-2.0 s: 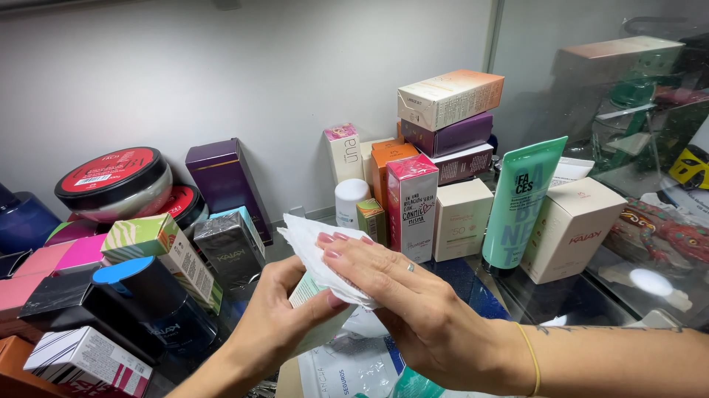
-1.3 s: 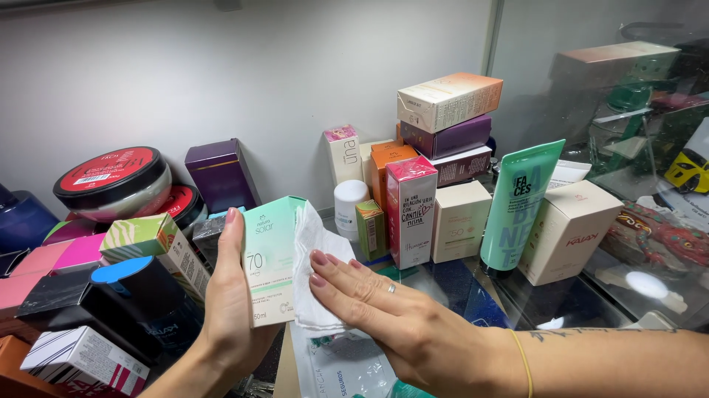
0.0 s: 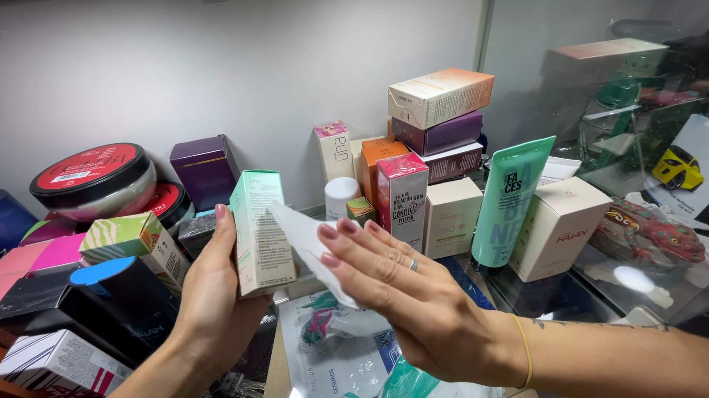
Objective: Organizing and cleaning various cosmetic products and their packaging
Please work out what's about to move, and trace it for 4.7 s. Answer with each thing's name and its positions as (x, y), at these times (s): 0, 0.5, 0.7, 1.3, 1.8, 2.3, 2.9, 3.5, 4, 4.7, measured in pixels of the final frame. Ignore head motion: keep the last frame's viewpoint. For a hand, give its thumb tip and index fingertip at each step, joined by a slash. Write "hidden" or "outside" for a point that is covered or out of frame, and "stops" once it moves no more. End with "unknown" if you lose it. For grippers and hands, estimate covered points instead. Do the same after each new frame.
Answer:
mint green and cream SPF 70 box: (261, 232) (282, 245) (326, 300) (282, 231) (325, 253) (432, 261) (455, 240) stops
white folded tissue: (310, 249) (303, 261) (322, 229) (325, 264) (313, 331) (279, 342) (304, 310) (304, 348) (300, 348) (344, 253)
black cellophane-wrapped box: (197, 235) (197, 235) (197, 235) (197, 235) (197, 235) (197, 235) (197, 235) (246, 258) (245, 254) (304, 271)
left hand: (221, 209)/(271, 206) (272, 239)/(333, 239) (299, 265)/(334, 228) (263, 224)/(262, 205) (336, 270)/(294, 231) (422, 285)/(402, 235) (467, 260)/(431, 212) (205, 244)/(221, 229) (237, 252)/(237, 203) (316, 283)/(333, 248)
right hand: (388, 304)/(334, 263) (335, 391)/(305, 284) (332, 363)/(328, 239) (357, 297)/(321, 244) outside/(291, 389) (358, 379)/(347, 390) (359, 383)/(344, 392) outside/(294, 390) outside (399, 311)/(335, 290)

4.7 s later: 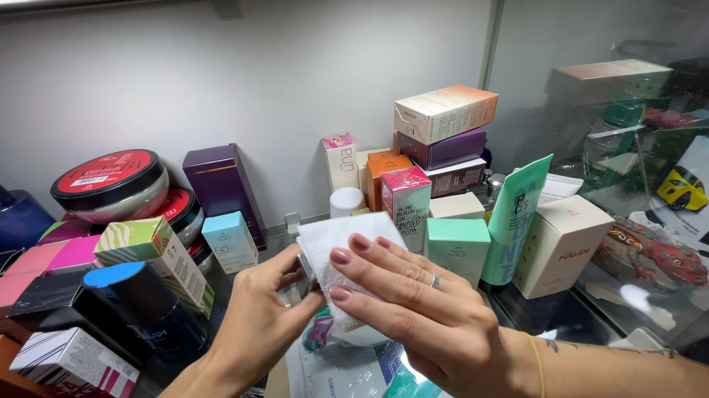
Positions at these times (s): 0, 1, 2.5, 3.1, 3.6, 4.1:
white folded tissue: (349, 260) (340, 245) (282, 333) (302, 296) (293, 332) (285, 327)
black cellophane-wrapped box: (310, 276) (308, 310) (299, 268) (298, 256) (299, 266) (312, 249)
left hand: (320, 289)/(338, 255) (303, 249)/(339, 245) (277, 230)/(343, 264) (267, 229)/(351, 246) (266, 228)/(333, 270) (281, 229)/(343, 288)
right hand: (400, 319)/(338, 295) (393, 281)/(320, 256) (331, 390)/(280, 370) (344, 339)/(297, 307) (330, 381)/(286, 364) (339, 370)/(285, 347)

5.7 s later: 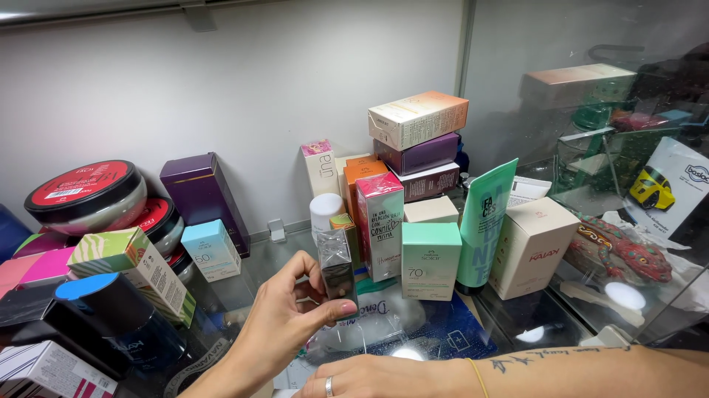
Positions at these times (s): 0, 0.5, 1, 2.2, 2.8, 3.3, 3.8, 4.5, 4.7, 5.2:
white folded tissue: hidden (280, 394) hidden (346, 386) stops
black cellophane-wrapped box: (336, 269) (363, 264) (341, 249) stops
light blue and cream SPF 50 box: (212, 251) (212, 251) (212, 251) (304, 312) (303, 324) (306, 325) (291, 294) (289, 292) (288, 287) (257, 277)
left hand: (355, 304)/(310, 294) (369, 299)/(345, 285) (307, 253)/(297, 256) (343, 337)/(307, 226) (335, 389)/(303, 312) (334, 389)/(307, 308) (326, 312)/(292, 271) (297, 274)/(286, 271) (278, 253)/(279, 264) (301, 290)/(301, 283)

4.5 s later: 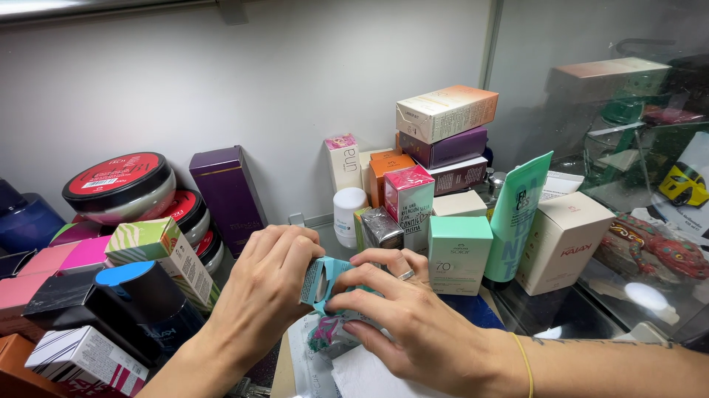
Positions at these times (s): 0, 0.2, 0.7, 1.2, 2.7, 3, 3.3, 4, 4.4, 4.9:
white folded tissue: (377, 377) (377, 377) (377, 377) (377, 377) (375, 283) (347, 271) (360, 246) (361, 257) (357, 232) (338, 265)
light blue and cream SPF 50 box: (322, 282) (323, 276) (296, 264) (288, 259) hidden (258, 291) stops
turquoise sunscreen stick: hidden hidden (355, 292) (332, 270) (331, 243) (342, 239) (332, 282) (335, 286) (319, 251) (325, 231)
cream sunscreen stick cap: hidden hidden hidden (355, 288) (325, 275) (325, 291) (326, 309) (328, 313) (319, 301) (320, 276)
left hand: (325, 265)/(314, 262) (309, 244)/(310, 254) (332, 281)/(331, 274) (250, 254)/(274, 244) (319, 244)/(348, 245) (305, 238)/(367, 243) (292, 246)/(374, 267) (323, 257)/(346, 298) (303, 235)/(351, 253) (294, 237)/(363, 256)
right hand: (348, 325)/(334, 309) (348, 331)/(326, 275) (339, 318)/(335, 301) (355, 292)/(346, 297) (389, 346)/(363, 344) (348, 346)/(317, 330) (346, 316)/(326, 268) (382, 286)/(339, 265) (393, 289)/(330, 271) (359, 334)/(308, 309)

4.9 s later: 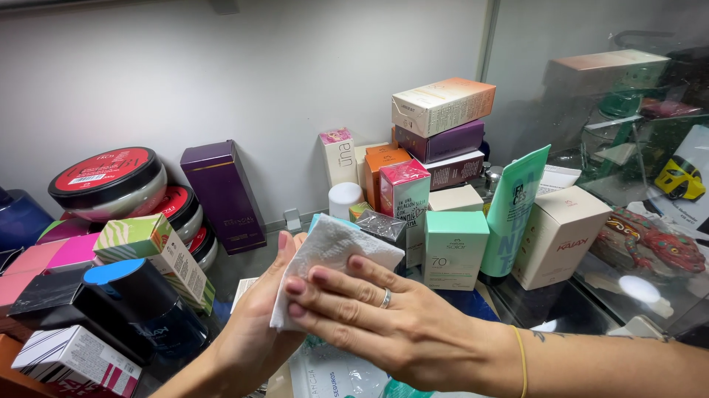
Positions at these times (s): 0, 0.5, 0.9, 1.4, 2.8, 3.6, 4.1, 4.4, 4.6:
white folded tissue: (332, 263) (336, 268) (346, 268) (363, 213) (336, 350) (330, 363) stops
turquoise sunscreen stick: (319, 229) (308, 222) (319, 218) (338, 253) (288, 215) (361, 285) (370, 304) (365, 281) (375, 268)
cream sunscreen stick cap: (314, 275) (314, 251) (314, 232) (322, 287) (285, 246) (337, 286) (341, 304) (318, 279) (295, 260)
left hand: (288, 235)/(358, 253) (288, 231)/(325, 227) (305, 233)/(328, 238) (326, 261)/(345, 256) (286, 229)/(300, 215) (352, 306)/(345, 284) (368, 325)/(334, 301) (349, 293)/(318, 264) (318, 268)/(294, 266)
right hand: (354, 333)/(302, 309) (350, 335)/(303, 313) (350, 335)/(306, 311) (414, 257)/(372, 211) (351, 389)/(306, 359) (372, 297)/(356, 273) (376, 325)/(372, 299) (388, 303)/(386, 273) (399, 291)/(404, 252)

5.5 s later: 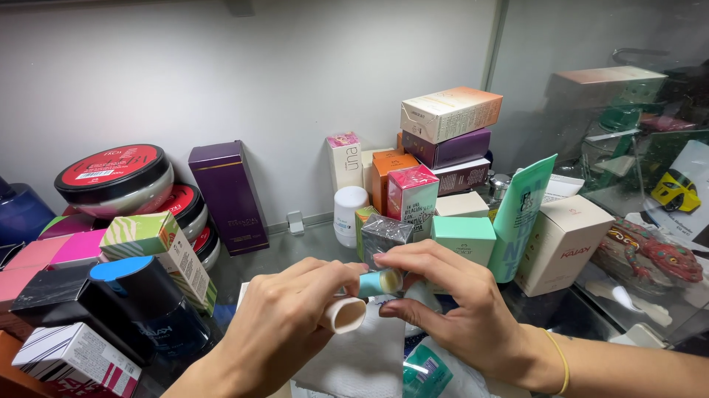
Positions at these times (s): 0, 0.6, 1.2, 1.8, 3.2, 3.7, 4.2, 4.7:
white folded tissue: (354, 356) (354, 356) (354, 356) (410, 250) (359, 304) (363, 334) (366, 341) (366, 341)
turquoise sunscreen stick: (377, 283) (377, 289) (348, 249) (348, 249) (307, 217) (338, 265) (343, 248) (374, 249)
cream sunscreen stick cap: (343, 314) (345, 318) (308, 278) (317, 286) (254, 262) (272, 317) (289, 285) (318, 262)
left hand: (352, 291)/(360, 281) (335, 295)/(358, 290) (339, 271)/(320, 265) (327, 271)/(322, 268) (303, 238)/(268, 244) (306, 285)/(292, 292) (352, 283)/(305, 279) (348, 273)/(316, 250)
right hand: (383, 307)/(379, 261) (387, 302)/(382, 271) (384, 352)/(385, 312) (449, 267)/(416, 243) (416, 318)/(366, 312) (374, 346)/(354, 301) (345, 288)/(340, 239) (385, 273)/(403, 223)

